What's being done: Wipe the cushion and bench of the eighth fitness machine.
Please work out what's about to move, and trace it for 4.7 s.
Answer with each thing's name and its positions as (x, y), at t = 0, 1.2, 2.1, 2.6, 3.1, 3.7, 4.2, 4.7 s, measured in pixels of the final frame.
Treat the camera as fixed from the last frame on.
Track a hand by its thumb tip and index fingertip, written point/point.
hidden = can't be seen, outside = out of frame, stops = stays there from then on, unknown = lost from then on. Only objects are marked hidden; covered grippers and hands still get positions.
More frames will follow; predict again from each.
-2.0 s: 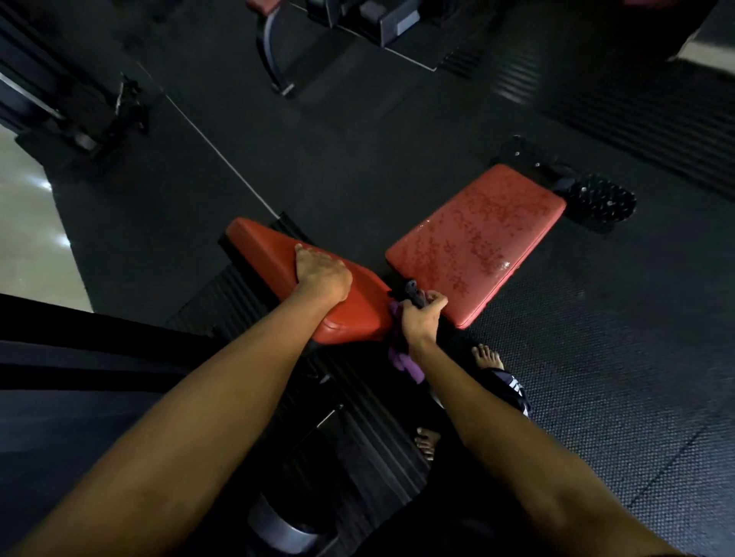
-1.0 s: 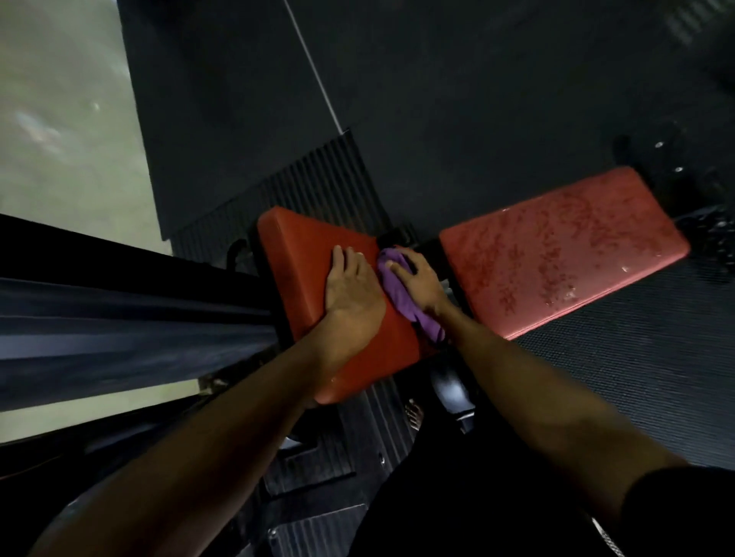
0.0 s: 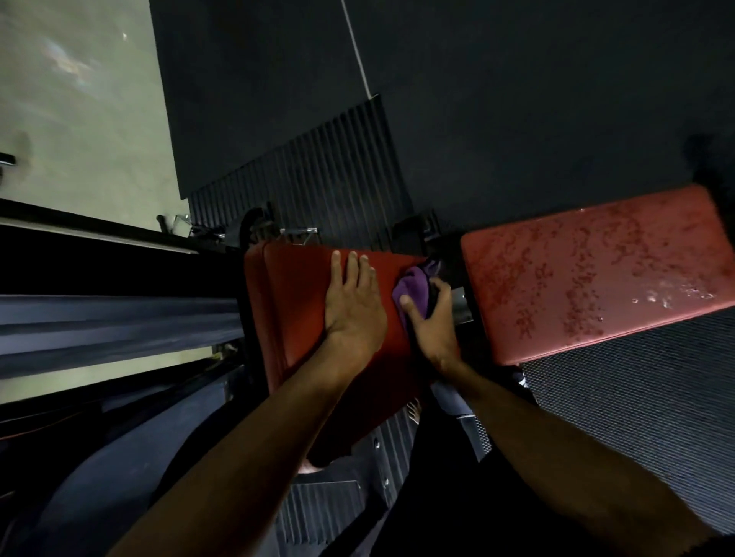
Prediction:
purple and black cleaning cloth: (416, 292) (386, 260) (433, 277) (445, 307) (447, 319) (457, 336) (460, 346) (443, 285)
left hand: (376, 298)/(370, 257) (390, 291)/(377, 252) (399, 287)/(389, 253) (408, 287)/(399, 254) (412, 287)/(403, 255) stops
right hand: (401, 298)/(423, 284) (358, 244)/(360, 246) (431, 268)/(445, 265) (435, 301)/(453, 297) (433, 323)/(456, 315) (442, 334)/(467, 335) (443, 338)/(470, 346) (437, 276)/(454, 276)

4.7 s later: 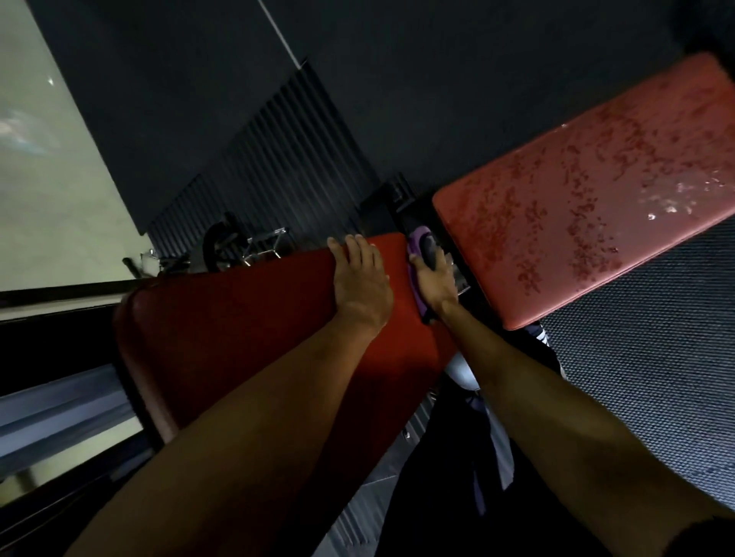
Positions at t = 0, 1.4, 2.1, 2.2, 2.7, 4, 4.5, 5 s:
purple and black cleaning cloth: (423, 260) (383, 234) (409, 234) (418, 228) (485, 240) (499, 238) (504, 232) (496, 204)
left hand: (385, 271)/(368, 239) (393, 262)/(376, 232) (393, 249)/(378, 228) (397, 247)/(383, 229) (465, 265)/(450, 253) (491, 271)/(469, 277) (486, 267)/(464, 273) (458, 234)/(437, 230)
right hand: (412, 252)/(433, 245) (377, 223)/(380, 221) (408, 231)/(415, 215) (418, 232)/(423, 215) (486, 252)/(489, 225) (498, 261)/(476, 253) (505, 253)/(479, 246) (492, 221)/(476, 204)

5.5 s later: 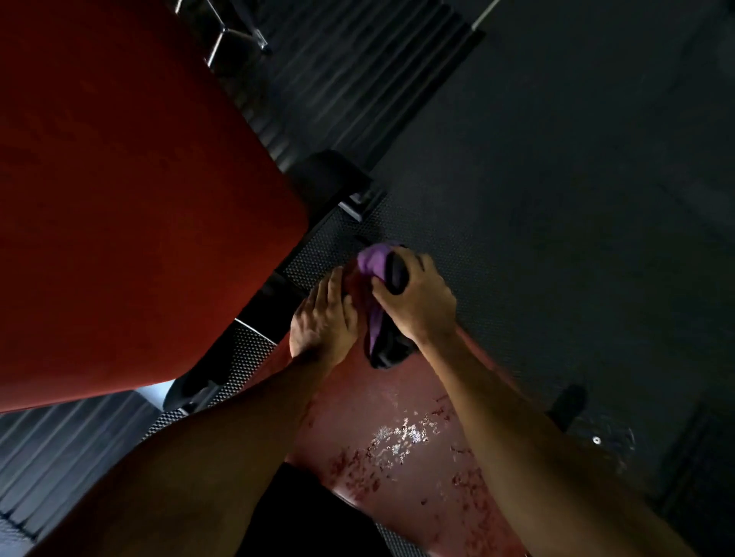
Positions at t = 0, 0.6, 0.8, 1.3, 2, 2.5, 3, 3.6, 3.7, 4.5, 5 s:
purple and black cleaning cloth: (388, 301) (388, 302) (436, 358) (413, 381) (451, 411) (449, 420) (459, 384) (452, 395) (463, 369) (508, 431) (540, 428)
left hand: (344, 297)/(334, 275) (343, 297)/(335, 274) (344, 295)/(336, 274) (349, 305)/(346, 274) (411, 329)/(421, 295) (412, 332)/(426, 300) (412, 330)/(425, 298) (413, 331)/(425, 299) (412, 331)/(425, 298) (447, 355)/(461, 320) (458, 362)/(466, 326)
right hand: (378, 285)/(402, 256) (379, 294)/(399, 259) (418, 354)/(440, 316) (383, 405)/(406, 364) (442, 391)/(477, 375) (423, 410)/(465, 398) (482, 354)/(492, 374) (416, 384)/(455, 361) (438, 364)/(471, 344) (488, 436)/(523, 418) (518, 445)/(551, 420)

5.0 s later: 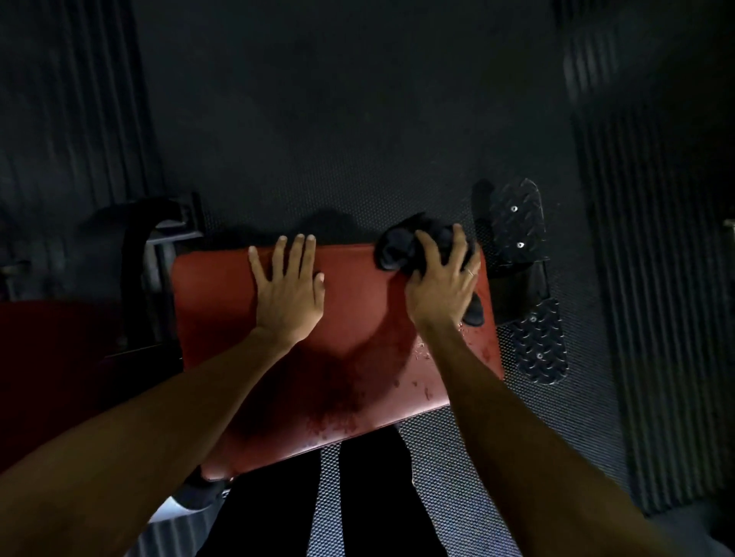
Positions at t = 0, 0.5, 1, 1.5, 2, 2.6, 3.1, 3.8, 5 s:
purple and black cleaning cloth: (425, 255) (443, 255) (456, 279) (481, 293) (477, 293) (476, 326) (432, 366) (432, 371) (368, 397)
left hand: (322, 273)/(307, 241) (364, 270)/(343, 240) (407, 270)/(392, 241) (422, 267)/(405, 237) (424, 266)/(407, 237) (422, 268)/(408, 239) (413, 293)/(427, 266) (390, 331)/(411, 306) (356, 322)/(378, 302)
right hand: (422, 282)/(426, 242) (433, 268)/(437, 235) (435, 281)/(446, 245) (460, 310)/(503, 278) (470, 319)/(492, 293) (459, 343)/(489, 327) (396, 383)/(428, 362) (416, 383)/(450, 380) (319, 402)/(357, 383)

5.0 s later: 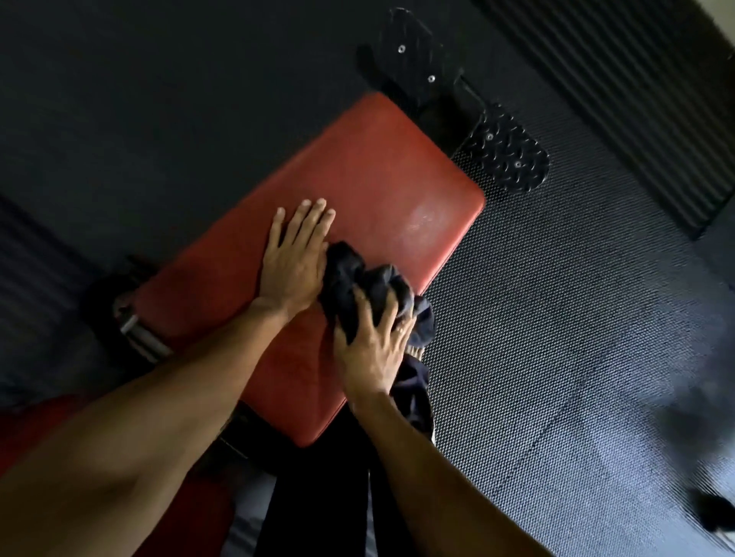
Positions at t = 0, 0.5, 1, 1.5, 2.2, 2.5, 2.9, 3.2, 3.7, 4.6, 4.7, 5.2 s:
purple and black cleaning cloth: (373, 295) (336, 238) (343, 264) (357, 315) (355, 331) (308, 399) (299, 374) (285, 381) (265, 366) (259, 321) (263, 325) (335, 336)
left hand: (314, 244)/(319, 212) (272, 267)/(267, 237) (259, 315)/(252, 282) (262, 346)/(254, 310) (262, 345)/(252, 310) (260, 346)/(252, 311) (238, 344)/(238, 310) (212, 340)/(209, 307) (191, 337)/(186, 300) (179, 344)/(179, 308) (172, 356)/(170, 318) (192, 412)/(190, 341)
right hand: (337, 329)/(356, 292) (313, 271)/(325, 235) (317, 305)/(327, 264) (351, 349)/(374, 313) (341, 356)/(374, 334) (282, 442)/(307, 402) (291, 410)/(303, 363) (272, 442)/(261, 395) (246, 412)/(233, 379) (259, 350)/(240, 310) (270, 354)/(248, 307) (349, 392)/(337, 290)

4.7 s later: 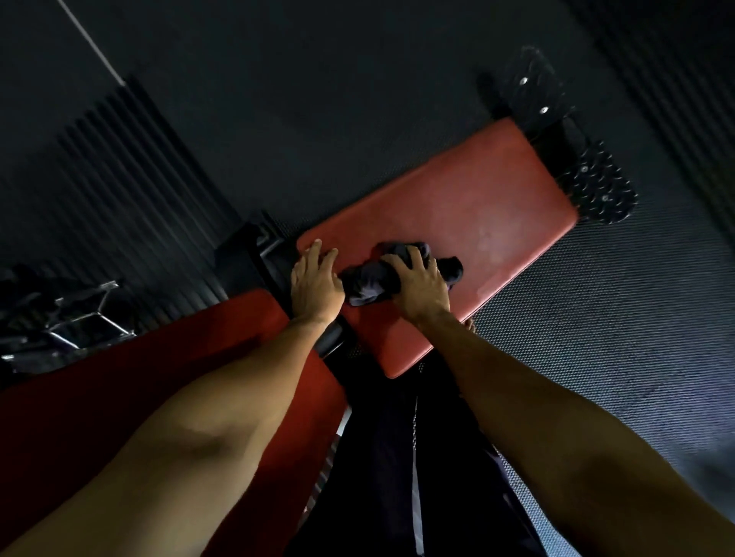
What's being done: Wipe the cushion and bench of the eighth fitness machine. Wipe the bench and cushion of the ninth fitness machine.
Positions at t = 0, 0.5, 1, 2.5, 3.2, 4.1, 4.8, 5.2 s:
purple and black cleaning cloth: (396, 273) (495, 273) outside outside outside outside outside outside
left hand: (329, 280)/(331, 254) (394, 298)/(392, 260) (629, 390)/(620, 340) outside outside outside outside outside
right hand: (397, 295)/(388, 258) (493, 309)/(505, 245) outside outside outside outside outside outside

